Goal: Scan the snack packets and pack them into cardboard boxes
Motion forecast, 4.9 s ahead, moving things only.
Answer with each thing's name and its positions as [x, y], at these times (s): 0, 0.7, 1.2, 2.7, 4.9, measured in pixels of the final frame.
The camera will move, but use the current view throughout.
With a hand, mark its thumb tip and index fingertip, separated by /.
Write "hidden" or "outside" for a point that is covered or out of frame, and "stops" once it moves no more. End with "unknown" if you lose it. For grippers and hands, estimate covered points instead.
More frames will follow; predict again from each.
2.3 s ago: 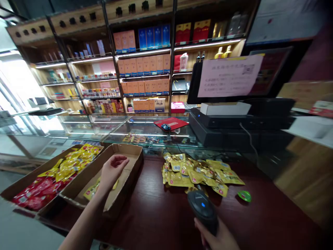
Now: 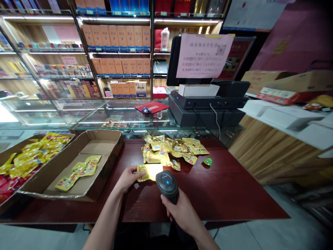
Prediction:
black handheld barcode scanner: [167, 185] [168, 182] hidden [182, 183] hidden
yellow snack packet: [150, 172] [108, 151] [87, 166] [87, 166] hidden
yellow snack packet: [158, 158] [158, 158] [158, 158] [162, 159] [82, 177]
left hand: [148, 174]/[146, 172] [99, 156]/[98, 153] [90, 149]/[87, 146] [161, 162]/[157, 157] [129, 153]/[125, 151]

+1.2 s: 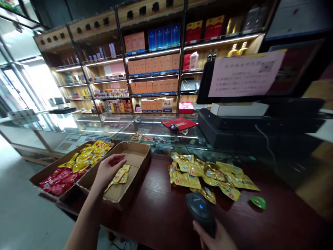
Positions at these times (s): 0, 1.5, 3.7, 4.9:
black handheld barcode scanner: hidden [221, 223] hidden [215, 231]
yellow snack packet: [186, 181] [191, 184] [116, 183] [116, 183]
yellow snack packet: hidden hidden [188, 184] [187, 196]
left hand: [128, 160]/[125, 157] [192, 187]/[186, 180] [159, 170]/[155, 167] [185, 196]/[179, 191]

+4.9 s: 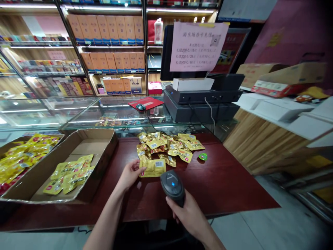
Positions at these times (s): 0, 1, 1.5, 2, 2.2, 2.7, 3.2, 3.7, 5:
black handheld barcode scanner: [173, 187] [171, 184] [175, 180] [178, 177] [186, 180] [187, 183] [182, 184] [168, 192] hidden
yellow snack packet: [152, 167] [135, 161] [75, 178] [75, 178] [75, 178] [75, 178] [75, 178] [75, 178] hidden
yellow snack packet: [157, 143] [157, 143] [157, 143] [157, 143] [158, 142] [157, 146] [156, 150] [158, 157] [70, 176]
left hand: [149, 169]/[145, 166] [128, 163]/[125, 160] [60, 156]/[59, 157] [139, 147]/[137, 148] [152, 143]/[151, 140] [155, 149]/[152, 146] [155, 151]/[153, 149] [157, 155]/[156, 152] [66, 150]/[68, 148]

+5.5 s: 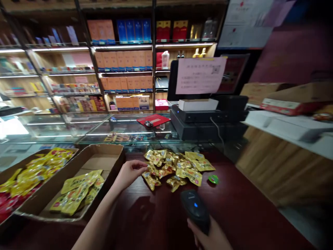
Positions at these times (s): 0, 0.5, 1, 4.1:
black handheld barcode scanner: [195, 208] [213, 215] [201, 212] [232, 209]
yellow snack packet: [190, 176] [193, 176] [177, 174] hidden
left hand: [147, 168]/[147, 167] [191, 184]/[194, 170] [179, 179]/[180, 174] [203, 172]/[205, 165]
right hand: [187, 218]/[192, 221] [206, 222]/[209, 225] [196, 221]/[196, 220] [223, 211]/[223, 214]

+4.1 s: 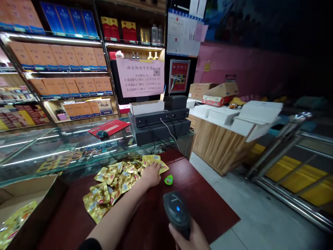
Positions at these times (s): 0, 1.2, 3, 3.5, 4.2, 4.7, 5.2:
black handheld barcode scanner: [177, 212] outside hidden hidden [146, 234] [114, 210] [109, 206]
yellow snack packet: [159, 167] [95, 210] outside outside hidden hidden hidden
yellow snack packet: [151, 160] hidden [104, 191] [104, 191] [112, 181] [104, 176] [107, 178]
left hand: [159, 175]/[161, 166] [91, 210]/[96, 205] outside [85, 208]/[89, 199] [104, 191]/[105, 183] [88, 187]/[93, 182] [86, 192]/[91, 187]
right hand: [167, 222]/[172, 219] outside unknown

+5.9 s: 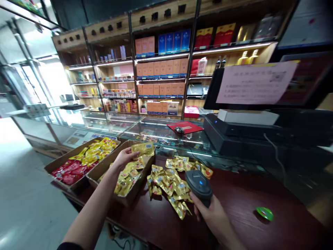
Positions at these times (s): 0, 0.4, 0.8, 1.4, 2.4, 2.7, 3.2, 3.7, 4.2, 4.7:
black handheld barcode scanner: [199, 186] [194, 184] [215, 190] [240, 204] [205, 196] [208, 196] [204, 194] [189, 189] [209, 197] [212, 203]
yellow snack packet: [143, 149] [134, 163] [134, 163] [134, 163] [134, 163] [134, 163] hidden hidden hidden hidden
small gold snack packet: hidden hidden hidden [177, 183] [188, 175] [189, 175] [160, 156] [129, 160] stops
small gold snack packet: hidden hidden hidden hidden [157, 172] [157, 172] [157, 172] [157, 172] [162, 173] [174, 177]
left hand: [141, 152]/[139, 150] [129, 152]/[128, 150] [172, 169]/[172, 166] [173, 186]/[180, 186] [194, 177]/[189, 172] [194, 178]/[192, 174] [161, 156]/[158, 152] [136, 151]/[134, 147] [163, 175]/[164, 170] [170, 174]/[169, 175]
right hand: [189, 192]/[194, 199] [184, 190]/[190, 195] [204, 194]/[210, 202] [229, 206]/[232, 217] [198, 201]/[200, 206] [199, 201]/[202, 207] [194, 201]/[198, 203] [180, 197]/[183, 198] [199, 204]/[203, 208] [203, 209]/[206, 212]

